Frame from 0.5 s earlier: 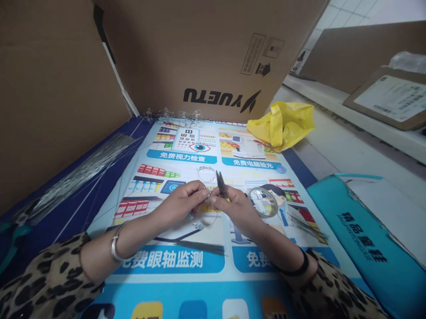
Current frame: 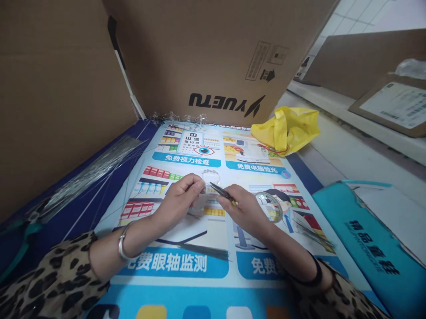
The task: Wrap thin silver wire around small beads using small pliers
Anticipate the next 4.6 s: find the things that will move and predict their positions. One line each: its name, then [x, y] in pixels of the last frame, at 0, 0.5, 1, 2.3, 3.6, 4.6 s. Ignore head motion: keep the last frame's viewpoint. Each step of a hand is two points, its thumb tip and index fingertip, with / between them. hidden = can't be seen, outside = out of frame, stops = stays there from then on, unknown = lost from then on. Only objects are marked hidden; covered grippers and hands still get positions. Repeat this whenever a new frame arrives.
small yellow-handled pliers: [228, 196] [224, 198] [224, 196] [224, 196] [223, 204] [223, 202]
thin silver wire piece with beads: [206, 187] [204, 189] [205, 188] [205, 186] [202, 196] [201, 195]
right hand: [219, 197]/[223, 200] [220, 199]/[225, 198] [222, 199]/[228, 197] [222, 199]/[229, 197] [215, 206]/[220, 206] [216, 205]/[219, 204]

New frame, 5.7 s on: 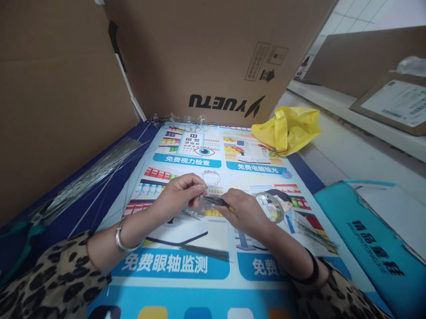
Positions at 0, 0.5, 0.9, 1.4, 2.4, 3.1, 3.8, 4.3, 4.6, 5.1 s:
thin silver wire piece with beads: [202, 196] [203, 195] [209, 191] [207, 190] [207, 195] [208, 190] [206, 193] [188, 175] [176, 163] [174, 160]
small bunch of loose wire strands: [192, 214] [192, 214] [192, 214] [192, 214] [192, 214] [192, 214] [192, 214] [192, 214] [192, 214] [174, 209]
left hand: [206, 186]/[204, 192] [206, 187]/[205, 192] [210, 195]/[207, 192] [210, 196]/[207, 196] [205, 198]/[206, 200] [209, 196]/[207, 199] [210, 198]/[205, 200] [188, 166]/[186, 174] [175, 156]/[176, 163] [175, 156]/[175, 164]
right hand: [217, 206]/[221, 205] [218, 206]/[224, 205] [220, 201]/[226, 204] [220, 202]/[225, 204] [223, 200]/[229, 201] [217, 202]/[225, 209] [219, 203]/[226, 207] [216, 208]/[224, 205] [215, 212]/[220, 203] [195, 216]/[194, 220]

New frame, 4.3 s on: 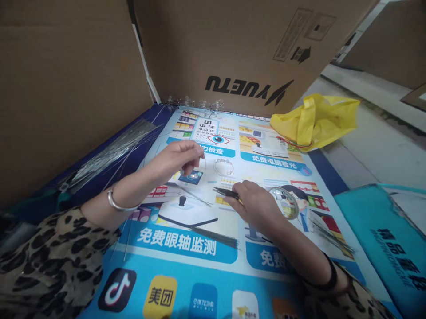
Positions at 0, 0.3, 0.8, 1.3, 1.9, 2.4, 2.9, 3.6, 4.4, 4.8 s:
thin silver wire piece with beads: [204, 160] [192, 148] [190, 144] [190, 143] [195, 155] [196, 162] [197, 161] [173, 123] [197, 167] [206, 175]
bundle of short cut wires: [212, 236] [212, 236] [212, 236] [212, 236] [212, 236] [212, 236] [203, 232] [192, 204] [204, 210] [204, 210]
small bunch of loose wire strands: [194, 196] [194, 196] [193, 193] [194, 188] [276, 171] [268, 174] [277, 177] stops
left hand: [204, 151]/[201, 160] [192, 140]/[191, 148] [192, 140]/[190, 149] [190, 139]/[189, 146] [197, 152]/[194, 159] [200, 160]/[193, 166] [198, 159]/[194, 164] [174, 119]/[173, 129] [198, 164]/[198, 169] unknown
right hand: [227, 198]/[235, 195] [226, 201]/[231, 192] [206, 203]/[204, 206] [204, 201]/[202, 199] [285, 180]/[282, 175] [269, 178]/[271, 183] [211, 235]/[209, 238] [194, 202]/[196, 208] [210, 196]/[210, 195] [216, 190]/[214, 190]

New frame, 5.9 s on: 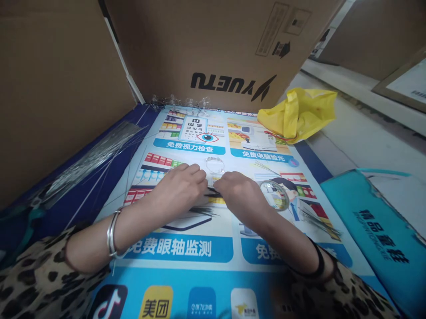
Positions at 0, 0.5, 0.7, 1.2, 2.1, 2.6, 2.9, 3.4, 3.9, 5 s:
small yellow-handled pliers: [216, 193] [216, 193] [216, 193] [216, 193] [216, 193] [216, 193] [216, 193] [216, 193] [224, 194] [219, 184]
thin silver wire piece with beads: [209, 183] [209, 184] [208, 183] [209, 183] [211, 180] [211, 180] [210, 181] [206, 178] [207, 174] [200, 179]
left hand: [200, 189]/[199, 190] [195, 190]/[197, 193] [197, 184]/[199, 188] [208, 182]/[205, 183] [214, 182]/[205, 184] [212, 180]/[206, 183] [211, 178]/[203, 183] [207, 175]/[201, 180] [201, 166]/[198, 172] [197, 164]/[189, 170]
right hand: [224, 189]/[219, 194] [219, 189]/[213, 193] [218, 189]/[212, 189] [211, 187]/[215, 182] [212, 184]/[216, 181] [211, 185]/[216, 182] [210, 186]/[215, 184] [228, 194]/[223, 183] [237, 204]/[229, 194] [223, 189]/[226, 181]

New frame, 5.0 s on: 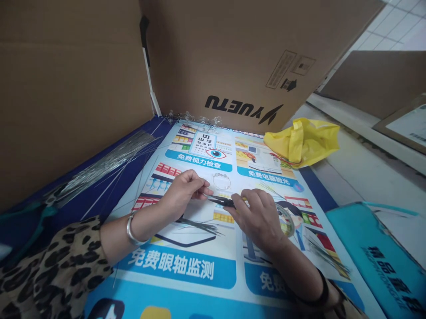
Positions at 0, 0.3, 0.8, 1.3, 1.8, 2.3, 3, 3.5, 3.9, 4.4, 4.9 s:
small yellow-handled pliers: [230, 203] [229, 204] [228, 205] [229, 203] [228, 204] [231, 210] [226, 207] [223, 208] [223, 209] [221, 212] [224, 207]
thin silver wire piece with beads: [208, 194] [209, 196] [209, 197] [210, 194] [210, 194] [212, 196] [214, 194] [215, 197] [215, 197] [217, 191] [215, 195]
left hand: [207, 180]/[199, 184] [209, 182]/[200, 185] [210, 183]/[201, 187] [210, 176]/[201, 182] [210, 179]/[202, 183] [213, 183]/[205, 188] [212, 184]/[205, 189] [215, 189]/[207, 193] [215, 190]/[206, 193] [214, 181]/[208, 187] [215, 187]/[208, 193]
right hand: [229, 207]/[233, 199] [230, 208]/[232, 199] [234, 207]/[230, 200] [230, 207]/[232, 200] [226, 210]/[233, 211] [228, 213]/[232, 222] [233, 207]/[229, 198] [233, 207]/[225, 200] [229, 209]/[224, 200] [221, 215]/[225, 211] [230, 208]/[227, 199]

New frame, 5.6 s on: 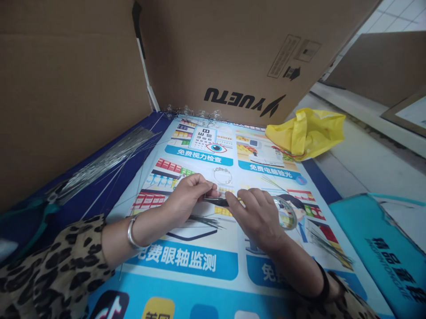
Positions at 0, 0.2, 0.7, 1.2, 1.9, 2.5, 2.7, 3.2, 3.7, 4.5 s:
small yellow-handled pliers: [224, 203] [224, 202] [227, 205] [230, 201] [234, 197] [235, 196] [234, 196] [233, 195] [235, 191] [235, 190]
thin silver wire piece with beads: [216, 191] [216, 190] [217, 193] [211, 187] [213, 183] [186, 171] [183, 166] [189, 174] [207, 189] [207, 188]
left hand: [214, 183]/[207, 189] [214, 183]/[208, 189] [217, 189]/[216, 197] [213, 181]/[212, 186] [213, 183]/[209, 190] [186, 174]/[184, 174] [183, 171]/[180, 168] [187, 176]/[183, 178] [209, 190]/[207, 188] [210, 190]/[208, 189]
right hand: [232, 203]/[227, 195] [230, 204]/[228, 196] [224, 210]/[226, 205] [225, 206]/[226, 200] [228, 200]/[228, 196] [228, 197]/[229, 196] [228, 197]/[229, 196] [227, 197]/[228, 195] [229, 193]/[230, 188] [231, 193]/[234, 187]

